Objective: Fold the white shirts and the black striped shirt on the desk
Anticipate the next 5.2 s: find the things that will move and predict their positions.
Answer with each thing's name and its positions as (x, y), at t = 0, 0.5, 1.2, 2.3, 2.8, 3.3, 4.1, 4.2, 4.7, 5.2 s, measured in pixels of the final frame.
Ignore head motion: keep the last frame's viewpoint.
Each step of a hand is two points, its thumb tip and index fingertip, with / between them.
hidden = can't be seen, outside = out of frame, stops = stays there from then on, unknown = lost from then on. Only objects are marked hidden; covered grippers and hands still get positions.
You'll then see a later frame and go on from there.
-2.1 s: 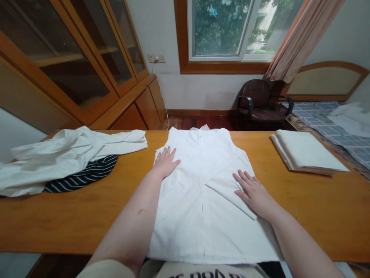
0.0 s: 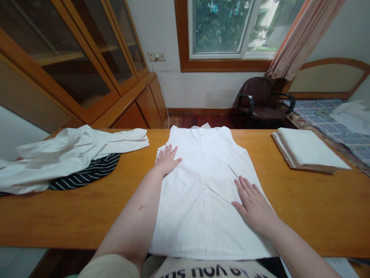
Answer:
white collared button-up shirt: (205, 188) (205, 189) (205, 195) (205, 199) (205, 201) (205, 198) (206, 197) (206, 196) (206, 196) (207, 206)
right hand: (234, 200)/(235, 180) (235, 204)/(236, 184) (238, 212)/(240, 197) (220, 166)/(223, 153) (221, 169)/(222, 157) (225, 156)/(225, 157) (234, 142)/(236, 135) (233, 142)/(236, 136) (230, 140)/(230, 140) (248, 160)/(248, 161)

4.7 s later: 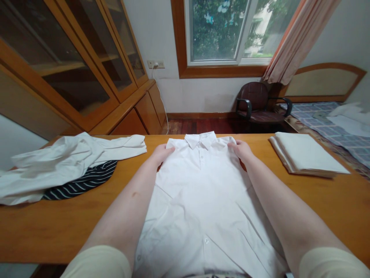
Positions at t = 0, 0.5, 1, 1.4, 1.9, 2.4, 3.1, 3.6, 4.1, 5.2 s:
white collared button-up shirt: (205, 204) (205, 215) (205, 221) (204, 210) (205, 192) stops
left hand: (176, 149)/(175, 149) (163, 174)/(165, 170) (163, 193)/(171, 181) (169, 173)/(173, 163) (173, 161)/(176, 152) (172, 161)/(174, 155) (189, 153)/(183, 146) (190, 156)/(186, 148) (188, 152)/(189, 152) (187, 181)/(189, 174)
right hand: (228, 145)/(228, 145) (246, 166)/(246, 167) (247, 194)/(236, 185) (239, 174)/(231, 167) (234, 161)/(227, 154) (233, 162)/(230, 156) (220, 156)/(221, 153) (222, 155)/(221, 154) (227, 152)/(223, 157) (221, 173)/(221, 170)

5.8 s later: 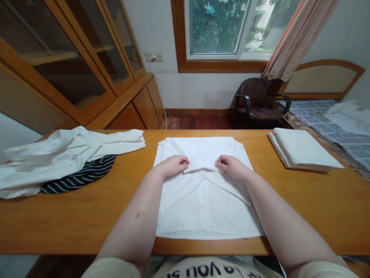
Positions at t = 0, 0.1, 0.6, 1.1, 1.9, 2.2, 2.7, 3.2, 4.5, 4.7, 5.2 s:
left hand: (188, 168)/(188, 168) (188, 167)/(189, 167) (184, 171)/(185, 166) (178, 170)/(184, 166) (179, 170)/(184, 170) (179, 172)/(183, 170) (180, 172)/(182, 171) (164, 150)/(161, 151) (165, 157)/(162, 165) (165, 158)/(161, 164) (169, 147)/(166, 142)
right hand: (217, 165)/(219, 167) (217, 166)/(219, 167) (218, 169)/(220, 168) (222, 169)/(223, 167) (221, 176)/(221, 172) (226, 173)/(220, 171) (226, 171)/(222, 172) (238, 150)/(239, 153) (236, 155)/(239, 163) (236, 155)/(240, 161) (233, 150)/(237, 146)

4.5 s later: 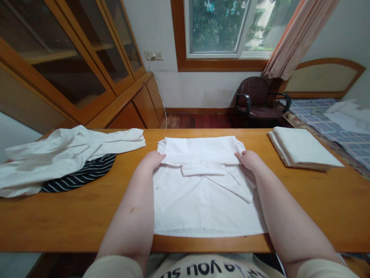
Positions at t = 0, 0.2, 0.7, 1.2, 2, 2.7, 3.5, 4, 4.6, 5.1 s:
left hand: (166, 156)/(162, 164) (165, 157)/(161, 163) (170, 146)/(166, 141) (168, 152)/(165, 138) (188, 161)/(190, 152) (186, 167)/(189, 168) (194, 162)/(193, 164) (194, 157)/(191, 147) (182, 149)/(172, 143) (201, 150)/(197, 140)
right hand: (236, 154)/(239, 161) (236, 154)/(240, 160) (234, 149)/(238, 145) (232, 149)/(232, 144) (225, 155)/(224, 154) (224, 168)/(219, 168) (214, 165)/(216, 166) (207, 167)/(209, 153) (220, 156)/(227, 146) (201, 151)/(204, 140)

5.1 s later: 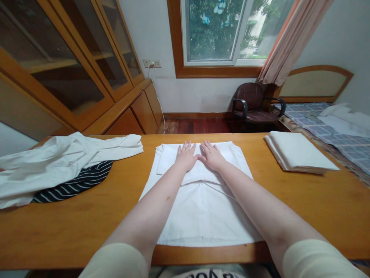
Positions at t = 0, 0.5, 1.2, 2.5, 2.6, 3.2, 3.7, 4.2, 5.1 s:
white collared button-up shirt: (200, 192) (202, 193) (202, 187) (202, 177) (202, 180) (202, 192) (202, 196) (203, 167) (205, 167)
left hand: (200, 156)/(195, 145) (177, 150)/(170, 143) (167, 145)/(161, 142) (155, 143)/(156, 140) (151, 150)/(153, 146) (143, 187)/(146, 186) (143, 214)/(157, 203) (165, 177)/(172, 169) (167, 168)/(170, 166)
right hand: (199, 156)/(202, 145) (216, 150)/(222, 141) (228, 141)/(231, 140) (244, 142)/(245, 141) (249, 148)/(250, 147) (259, 183)/(255, 180) (257, 204)/(246, 197) (244, 172)/(235, 163) (245, 166)/(243, 165)

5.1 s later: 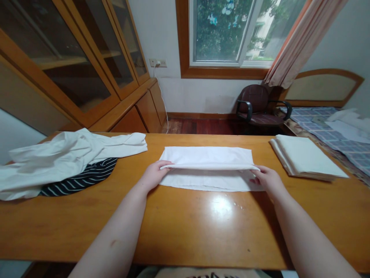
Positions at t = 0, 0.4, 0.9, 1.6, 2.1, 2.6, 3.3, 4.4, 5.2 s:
white collared button-up shirt: (209, 168) (208, 168) (208, 168) (208, 170) (207, 172) (206, 172) stops
left hand: (170, 167)/(173, 165) (169, 169)/(169, 163) (167, 168)/(165, 169) (161, 172)/(162, 171) (158, 184)/(165, 176) (157, 186)/(162, 178) (159, 178)/(151, 179) (159, 155)/(158, 152) (197, 162)/(198, 152)
right hand: (249, 169)/(247, 167) (255, 165)/(256, 159) (247, 171)/(246, 170) (251, 185)/(246, 179) (250, 187)/(246, 182) (249, 188)/(252, 188) (253, 177)/(259, 183) (247, 153)/(247, 153) (203, 162)/(204, 152)

